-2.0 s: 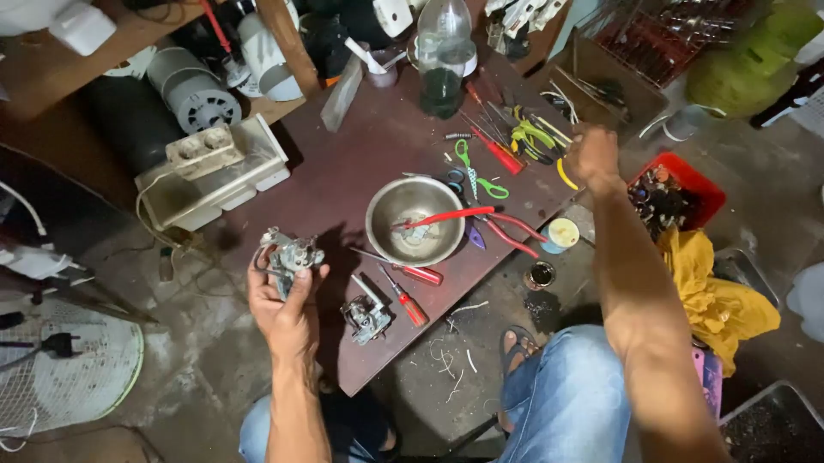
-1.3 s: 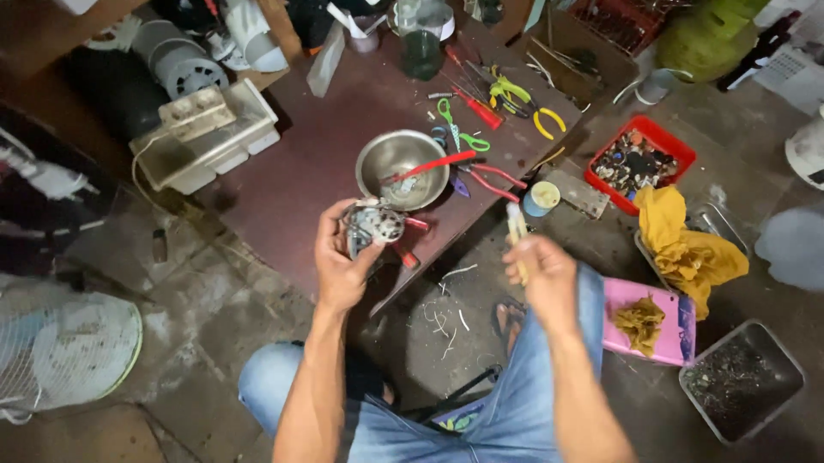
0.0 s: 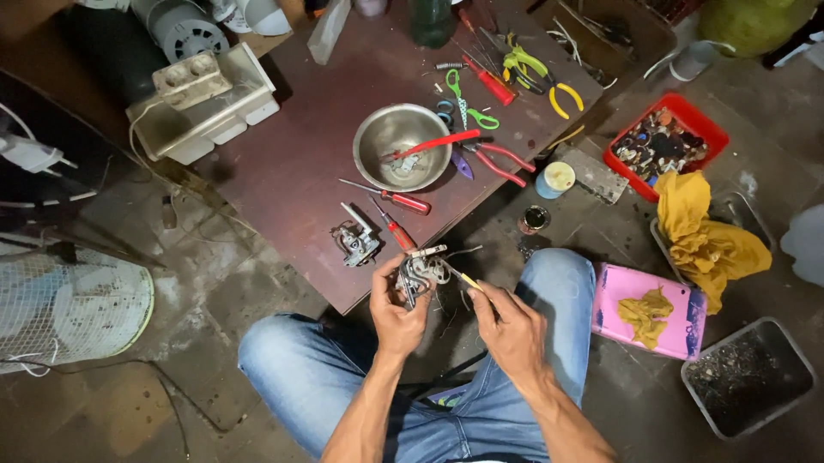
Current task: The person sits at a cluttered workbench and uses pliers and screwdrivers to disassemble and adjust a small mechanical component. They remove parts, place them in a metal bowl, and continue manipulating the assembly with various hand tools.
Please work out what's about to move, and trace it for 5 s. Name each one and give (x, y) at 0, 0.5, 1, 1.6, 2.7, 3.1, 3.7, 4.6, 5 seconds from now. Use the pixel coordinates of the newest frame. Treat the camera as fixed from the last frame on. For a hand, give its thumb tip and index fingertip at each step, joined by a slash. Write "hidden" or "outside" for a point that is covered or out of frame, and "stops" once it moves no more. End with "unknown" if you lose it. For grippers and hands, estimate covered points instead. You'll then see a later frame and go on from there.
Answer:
yellow utility knife: (471, 283) (478, 279) (476, 283) (483, 283) (459, 257) (465, 261) (474, 304) (470, 317) (506, 298)
left hand: (431, 283)/(405, 260) (437, 288)/(407, 263) (442, 287)/(413, 260) (442, 289)/(415, 265) (419, 284)/(387, 258) (421, 283)/(389, 258) (435, 282)/(407, 250) (444, 284)/(417, 258) (428, 287)/(400, 265)
right hand: (476, 294)/(476, 284) (478, 288)/(479, 285) (474, 289)/(478, 284) (481, 290)/(483, 286) (463, 243)/(449, 248) (470, 249)/(454, 253) (475, 297)/(470, 292) (471, 307)/(459, 309) (507, 287)/(494, 287)

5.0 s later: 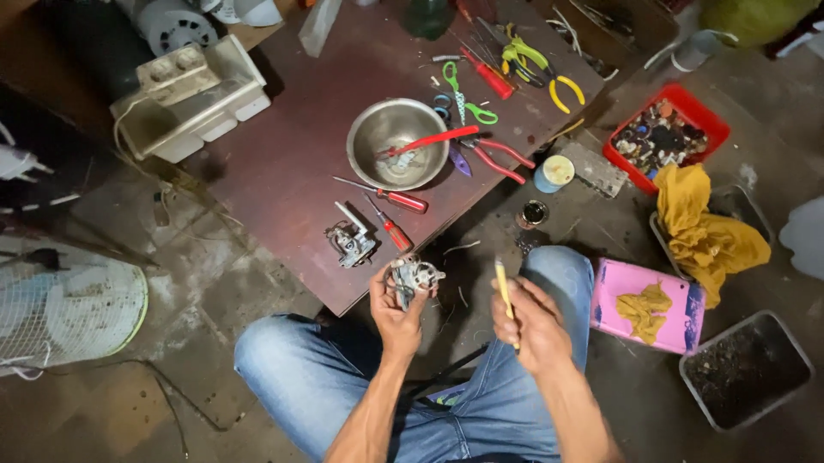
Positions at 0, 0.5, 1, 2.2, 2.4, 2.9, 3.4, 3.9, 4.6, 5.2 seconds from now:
small metal valve assembly with wire: (415, 279) (417, 268) (422, 271) (417, 281) (399, 275) (393, 276) (396, 276) (395, 275) (397, 277) (402, 268)
yellow utility knife: (506, 300) (464, 321) (472, 323) (505, 319) (494, 283) (466, 250) (467, 252) (482, 264) (478, 248) (493, 291)
left hand: (426, 289)/(397, 266) (411, 278)/(405, 254) (426, 276)/(409, 255) (425, 294)/(419, 258) (401, 283)/(397, 249) (391, 283)/(386, 250) (395, 281)/(389, 249) (396, 282)/(391, 254) (395, 283)/(393, 253) (401, 275)/(393, 241)
right hand: (507, 289)/(493, 288) (461, 304)/(458, 312) (470, 310)/(460, 315) (500, 307)/(500, 318) (492, 278)/(496, 272) (465, 236)/(466, 237) (467, 240)/(465, 241) (482, 256)/(483, 253) (480, 227)/(464, 230) (488, 271)/(485, 269)

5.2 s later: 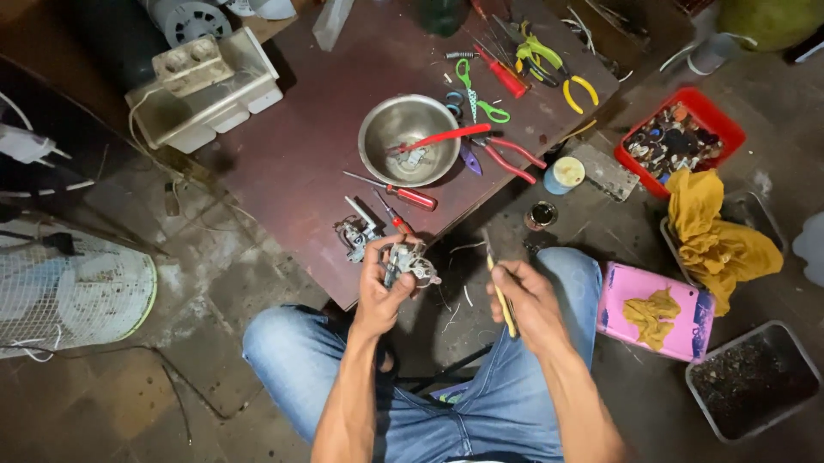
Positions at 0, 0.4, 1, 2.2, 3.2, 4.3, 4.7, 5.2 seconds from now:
small metal valve assembly with wire: (409, 265) (418, 261) (423, 265) (432, 275) (400, 269) (424, 267) (430, 271) (431, 273)
yellow utility knife: (500, 291) (485, 288) (481, 283) (488, 281) (470, 260) (484, 338) (497, 334) (513, 332)
left hand: (408, 271)/(401, 238) (431, 268)/(402, 244) (436, 272)/(419, 252) (433, 278)/(428, 266) (384, 270)/(391, 254) (423, 273)/(410, 249) (431, 276)/(420, 250) (430, 281)/(417, 252)
right hand: (495, 270)/(492, 268) (487, 299)/(491, 296) (483, 290)/(487, 295) (494, 284)/(495, 291) (459, 248)/(452, 245) (471, 314)/(457, 306) (485, 313)/(470, 303) (499, 312)/(483, 301)

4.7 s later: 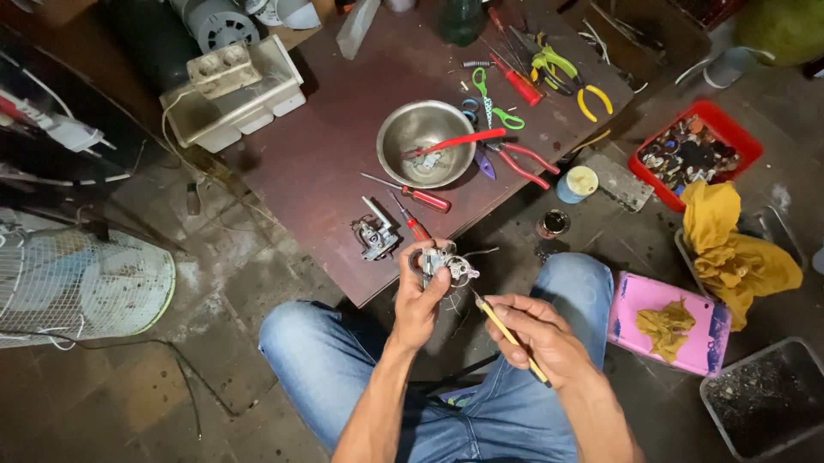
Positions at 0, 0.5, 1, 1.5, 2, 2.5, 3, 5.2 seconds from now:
small metal valve assembly with wire: (444, 268) (445, 269) (419, 259) (339, 192) (337, 197) (314, 215) (274, 210) hidden
yellow utility knife: (507, 336) (523, 333) (518, 294) (556, 142) (548, 233) (556, 127) stops
small open red can: (554, 224) (554, 224) (554, 224) (554, 224) (554, 224) (554, 224) (554, 224) (636, 187)
left hand: (445, 271)/(435, 247) (444, 276)/(432, 249) (416, 267)/(396, 247) (301, 204)/(312, 181) (306, 208)/(311, 189) (273, 227)/(287, 201) (251, 219)/(260, 202) unknown
right hand: (497, 312)/(481, 301) (511, 311)/(494, 300) (517, 277)/(512, 258) (556, 162)/(553, 144) (561, 135)/(586, 124) (622, 195)/(617, 204) (524, 299)/(526, 294) (637, 176)/(645, 176)

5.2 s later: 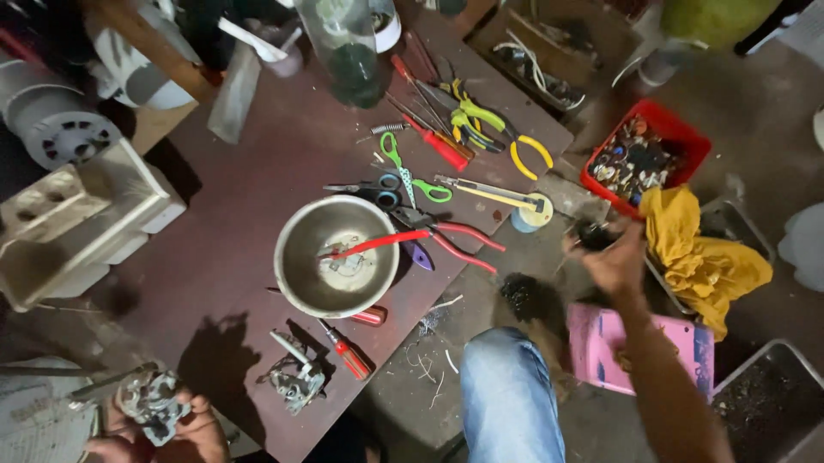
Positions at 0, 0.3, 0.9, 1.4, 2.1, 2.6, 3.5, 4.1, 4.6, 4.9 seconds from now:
small metal valve assembly with wire: hidden (149, 411) (143, 414) (151, 409) (181, 391) (200, 363) (200, 410) (214, 413) outside (253, 461)
small open red can: (592, 237) (592, 110) (499, 83) (492, 86) (474, 104) stops
red-handled pliers: (451, 237) (451, 237) (451, 237) (451, 237) (451, 237) (495, 300) outside outside outside outside
right hand: (592, 231)/(600, 224) (562, 138)/(601, 89) (484, 100)/(527, 34) (475, 109)/(520, 35) (469, 287)/(458, 233) (482, 333)/(471, 318) outside/(258, 451) outside outside outside

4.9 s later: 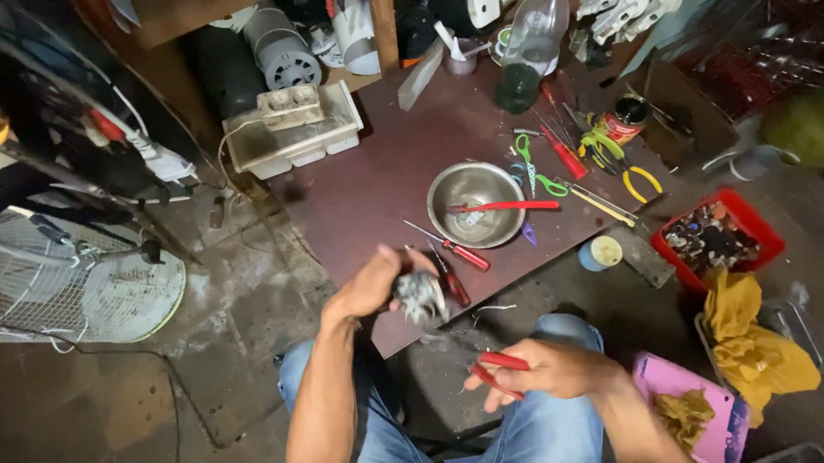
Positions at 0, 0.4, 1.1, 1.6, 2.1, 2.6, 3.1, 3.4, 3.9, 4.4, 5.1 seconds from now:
small metal valve assembly with wire: (420, 296) (394, 233) (392, 227) (404, 234) (409, 231) (411, 230) (411, 230) (412, 229) (416, 228) (419, 230) (426, 229)
red-handled pliers: (479, 363) (575, 250) (564, 227) stops
left hand: (388, 245)/(435, 276) (409, 250)/(392, 216) (431, 242)/(394, 209) (431, 246)/(400, 215) (435, 243)/(405, 213) (434, 240)/(409, 210) (432, 240)/(408, 211) (435, 236)/(409, 210) (437, 236)/(412, 211) (441, 239)/(417, 212) (447, 240)/(422, 212)
right hand: (494, 378)/(474, 392) (568, 261)/(575, 256) (556, 236)/(572, 233) (425, 237)/(426, 235) (431, 235)/(432, 229) (434, 234)/(432, 226) (434, 234)/(432, 226) (435, 236)/(433, 225) (438, 233)/(437, 231) (443, 237)/(441, 228) (447, 236)/(446, 228)

